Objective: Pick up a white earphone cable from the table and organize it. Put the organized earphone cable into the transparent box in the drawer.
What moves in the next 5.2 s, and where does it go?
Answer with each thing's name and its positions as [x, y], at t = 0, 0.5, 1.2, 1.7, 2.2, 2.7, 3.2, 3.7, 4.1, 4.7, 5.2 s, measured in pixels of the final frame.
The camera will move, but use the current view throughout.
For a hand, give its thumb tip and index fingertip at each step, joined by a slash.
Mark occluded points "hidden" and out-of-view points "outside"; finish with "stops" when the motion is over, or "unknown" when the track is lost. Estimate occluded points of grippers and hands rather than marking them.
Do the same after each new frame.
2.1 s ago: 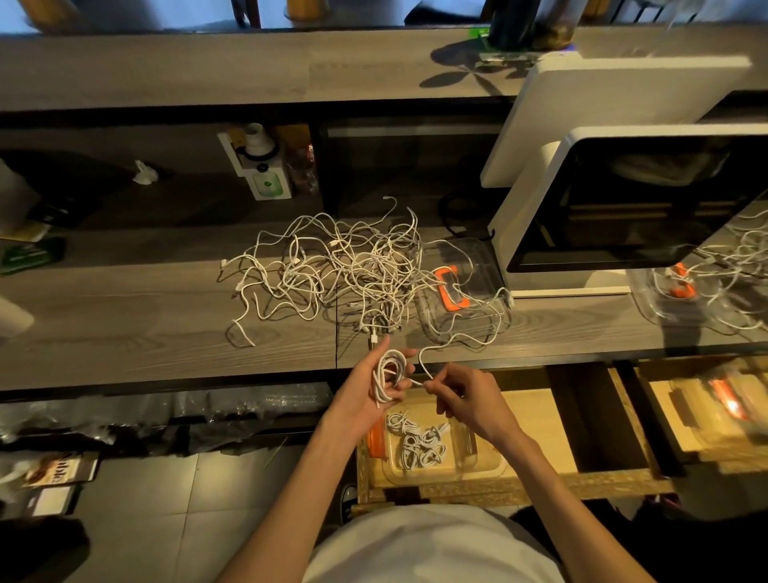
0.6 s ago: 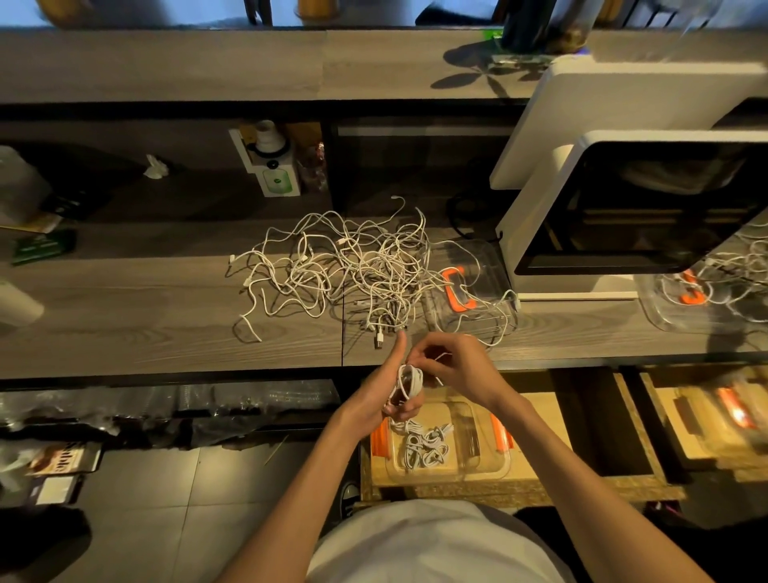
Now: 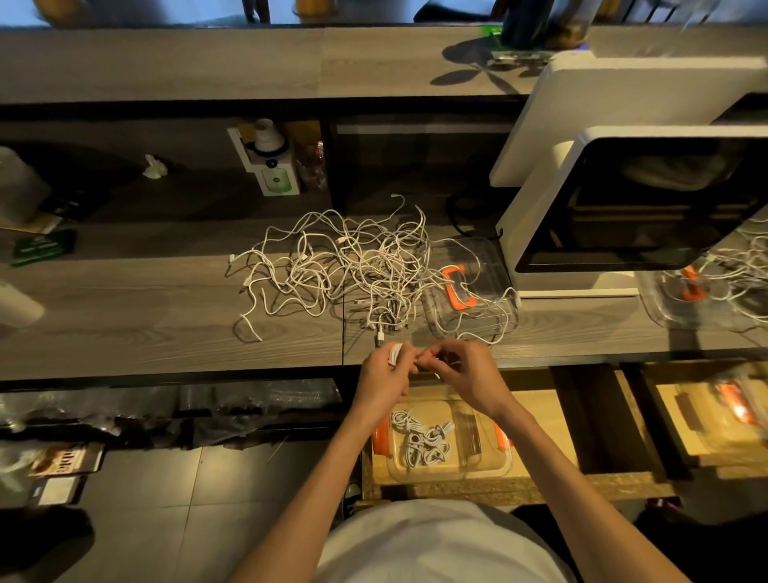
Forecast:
white earphone cable: [397, 356] [392, 356] [396, 363] [396, 367] [402, 373] [414, 400] [432, 431] [441, 435] stops
white earphone cable: hidden hidden hidden hidden hidden hidden hidden hidden hidden [484, 265] [491, 244]
left hand: [412, 347]/[419, 354] [384, 332]/[401, 349] [391, 336]/[408, 349] [391, 343]/[406, 362] [398, 353]/[410, 368] [415, 352]/[431, 381] [423, 421]/[422, 426] [418, 429]/[423, 428] [407, 385]/[418, 392] [439, 298]/[447, 301] [469, 253]/[468, 232]
right hand: [419, 361]/[420, 363] [418, 365]/[418, 369] [404, 353]/[400, 349] [405, 367]/[398, 362] [412, 364]/[404, 380] [422, 383]/[417, 375] [445, 429]/[446, 432] [461, 432]/[462, 436] [497, 334]/[508, 333] [495, 275]/[493, 268] [503, 204]/[493, 212]

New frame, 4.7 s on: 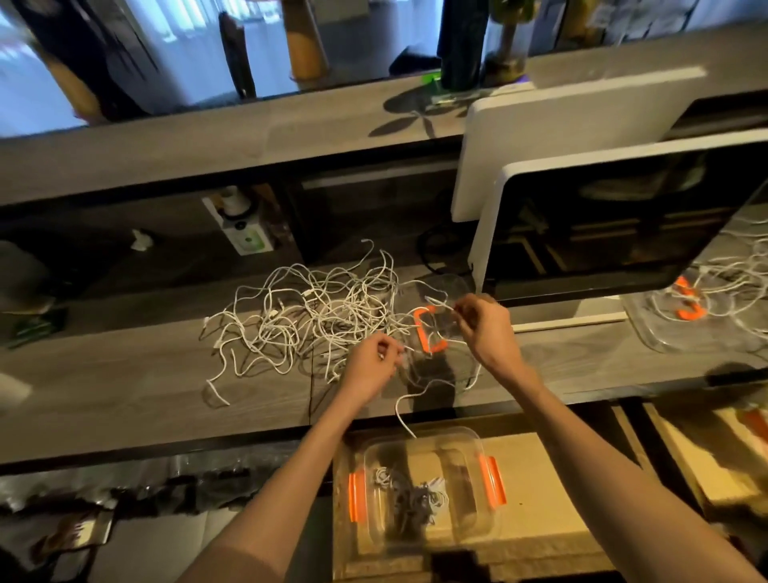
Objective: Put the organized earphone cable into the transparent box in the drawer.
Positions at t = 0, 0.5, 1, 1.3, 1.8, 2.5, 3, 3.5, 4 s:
white earphone cable: [442, 307] [440, 286] [436, 358] [422, 277] [421, 201] [384, 77] [402, 161] [399, 208] [383, 181]
left hand: [394, 346]/[402, 349] [420, 297]/[419, 275] [403, 361]/[400, 353] [403, 310]/[391, 279] [361, 292]/[374, 301] [353, 93]/[358, 91] [372, 222]/[373, 240] [316, 217]/[327, 223] [383, 112]/[386, 115]
right hand: [453, 316]/[451, 309] [442, 246]/[435, 254] [450, 362]/[446, 359] [434, 288]/[433, 288] [463, 155]/[452, 162] [415, 144]/[426, 62] [451, 128]/[438, 107] [469, 152]/[456, 141] [414, 134]/[402, 142]

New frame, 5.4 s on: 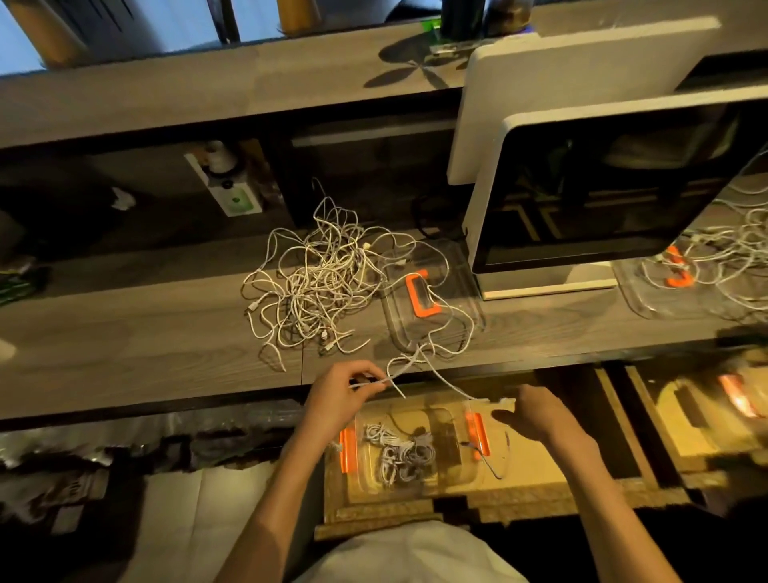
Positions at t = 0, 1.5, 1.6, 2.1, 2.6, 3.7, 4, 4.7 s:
white earphone cable: [442, 379] [416, 419] [414, 414] [381, 419] [404, 422] [386, 378] [400, 380] [389, 357]
left hand: [385, 385]/[387, 381] [372, 381]/[383, 378] [371, 380]/[388, 386] [354, 373]/[379, 370] [418, 389]/[431, 423] [354, 332]/[380, 337] [397, 338]/[418, 357] [376, 340]/[401, 352]
right hand: [492, 411]/[496, 402] [449, 425]/[446, 422] [449, 421]/[445, 418] [423, 444]/[415, 442] [419, 401]/[412, 393] [434, 423]/[428, 419] [431, 399]/[419, 392] [471, 366]/[466, 361]

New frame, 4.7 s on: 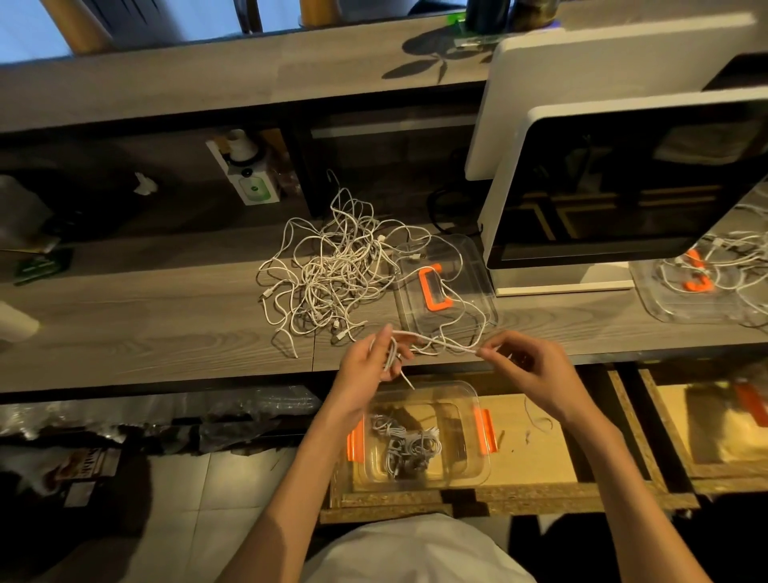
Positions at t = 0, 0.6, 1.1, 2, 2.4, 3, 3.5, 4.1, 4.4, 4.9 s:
white earphone cable: [402, 345] [384, 347] [424, 375] [358, 337] [358, 347] [407, 388] [394, 373] [368, 358] [364, 365] [407, 371]
left hand: [390, 328]/[414, 341] [361, 306]/[383, 313] [434, 330]/[457, 373] [334, 307]/[362, 310] [343, 313]/[364, 321] [410, 331]/[439, 393] [409, 341]/[417, 369] [351, 324]/[379, 332] [343, 325]/[367, 338] [389, 321]/[442, 350]
right hand: [484, 357]/[478, 352] [447, 403]/[433, 395] [444, 346]/[445, 332] [456, 386]/[454, 382] [423, 408]/[407, 404] [425, 334]/[427, 326] [435, 356]/[433, 360] [441, 380]/[443, 381] [424, 401]/[411, 399] [402, 340]/[408, 330]

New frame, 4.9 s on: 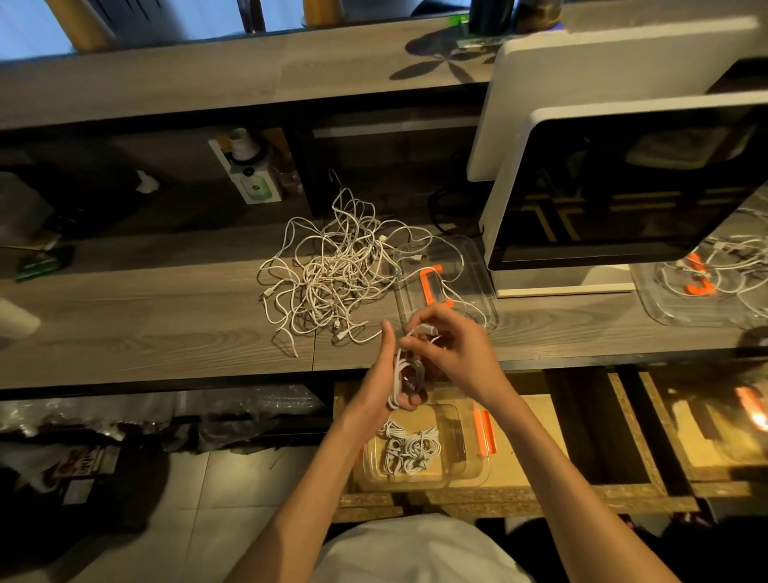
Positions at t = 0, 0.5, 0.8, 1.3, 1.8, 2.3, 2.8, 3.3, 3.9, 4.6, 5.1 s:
white earphone cable: [407, 371] [407, 379] [399, 375] [381, 376] [391, 374] [385, 371] [377, 365] [392, 370] [416, 374] [402, 348] [395, 345]
left hand: [390, 321]/[443, 351] [407, 343]/[430, 361] [389, 348]/[395, 351] [366, 370]/[373, 361] [386, 357]/[404, 355] [401, 346]/[407, 360] [385, 344]/[393, 355] [384, 330]/[414, 360] [421, 339]/[415, 356] [413, 337]/[419, 336] [401, 330]/[402, 336]
right hand: [403, 341]/[408, 330] [416, 346]/[421, 339] [408, 360]/[417, 362] [397, 372]/[408, 380] [408, 378]/[416, 387] [408, 373]/[416, 384] [414, 380]/[422, 390] [403, 366]/[397, 360] [419, 360]/[415, 363] [419, 355]/[415, 364] [411, 351]/[419, 353]

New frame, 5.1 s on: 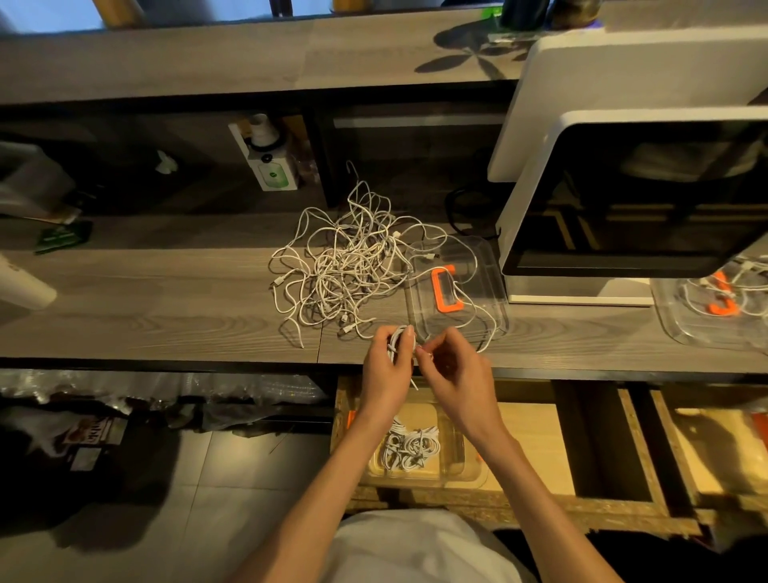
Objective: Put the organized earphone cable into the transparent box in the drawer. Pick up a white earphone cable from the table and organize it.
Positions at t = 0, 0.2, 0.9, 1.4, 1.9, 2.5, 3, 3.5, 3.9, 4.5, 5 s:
white earphone cable: [402, 344] [404, 343] [401, 346] [397, 359] [393, 372] [411, 438] [413, 442] [413, 442] hidden hidden hidden
white earphone cable: hidden hidden hidden hidden hidden hidden hidden [433, 263] [437, 97] [468, 83] outside
left hand: [408, 330]/[410, 336] [389, 322]/[409, 330] [395, 318]/[411, 337] [383, 329]/[401, 350] [374, 338]/[403, 360] [396, 424]/[400, 431] [381, 395]/[389, 402] [364, 321]/[371, 328] [389, 184]/[382, 152] [367, 182]/[372, 197] outside
right hand: [417, 352]/[425, 355] [415, 356]/[417, 347] [412, 347]/[403, 336] [400, 366]/[395, 343] [405, 361]/[401, 357] [425, 439]/[436, 435] [452, 341]/[462, 334] [445, 266]/[447, 273] [458, 81]/[456, 87] outside outside

